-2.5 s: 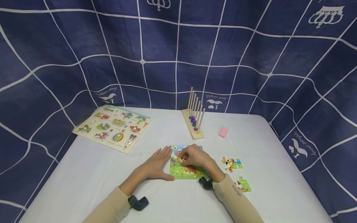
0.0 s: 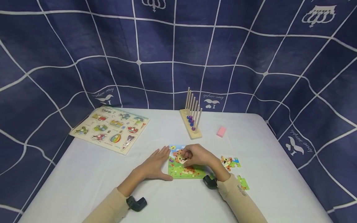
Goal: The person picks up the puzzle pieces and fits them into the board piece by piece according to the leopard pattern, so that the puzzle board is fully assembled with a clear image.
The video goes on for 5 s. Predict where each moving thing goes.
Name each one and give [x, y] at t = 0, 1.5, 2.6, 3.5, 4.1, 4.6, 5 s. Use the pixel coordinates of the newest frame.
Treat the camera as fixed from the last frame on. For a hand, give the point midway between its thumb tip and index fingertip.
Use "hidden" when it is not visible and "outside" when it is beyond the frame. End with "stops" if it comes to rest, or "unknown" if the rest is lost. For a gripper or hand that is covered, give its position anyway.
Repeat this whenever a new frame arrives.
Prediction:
right hand: [181, 163] [224, 162] [225, 165] [227, 165] [228, 168] stops

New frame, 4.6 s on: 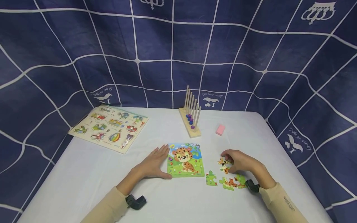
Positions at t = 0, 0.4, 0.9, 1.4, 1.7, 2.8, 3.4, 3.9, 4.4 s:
leopard face jigsaw piece: [225, 164] [225, 164] [226, 164] [225, 164] [225, 162] [214, 159] [193, 156] [184, 157] [184, 157]
right hand: [225, 167] [226, 168] [226, 168] [226, 169] [227, 166] [215, 163] [194, 160] [185, 159] [184, 160]

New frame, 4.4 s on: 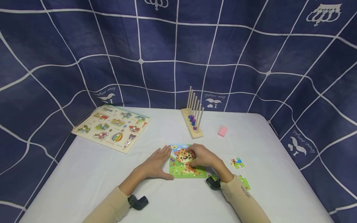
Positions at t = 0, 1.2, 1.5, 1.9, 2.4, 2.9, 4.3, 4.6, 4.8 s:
right hand: [186, 160] [185, 161] [185, 161] [185, 161] [185, 161] [185, 160] [195, 161] [208, 161] [219, 163]

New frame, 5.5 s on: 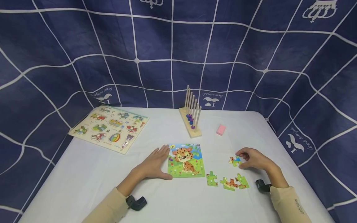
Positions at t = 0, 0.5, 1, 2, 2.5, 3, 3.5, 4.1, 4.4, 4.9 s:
blue and green jigsaw piece with orange tab: [235, 161] [235, 161] [236, 162] [232, 161] [228, 160] [221, 160] [208, 160] [197, 158] stops
right hand: [238, 164] [239, 165] [239, 166] [235, 165] [232, 164] [224, 162] [211, 163] [197, 162] stops

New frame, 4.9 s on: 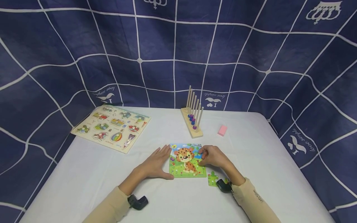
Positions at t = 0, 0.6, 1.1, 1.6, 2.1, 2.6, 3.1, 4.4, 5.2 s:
right hand: [197, 162] [197, 162] [197, 163] [197, 164] [198, 164] [199, 164] [204, 167] [213, 182] [213, 184]

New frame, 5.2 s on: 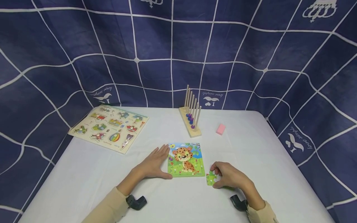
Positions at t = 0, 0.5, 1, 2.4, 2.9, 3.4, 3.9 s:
green grass corner jigsaw piece: [211, 178] [210, 178] [211, 176] [203, 172] [190, 167] [177, 167] [176, 168]
right hand: [211, 183] [210, 183] [211, 180] [203, 175] [189, 169] [176, 170] [174, 170]

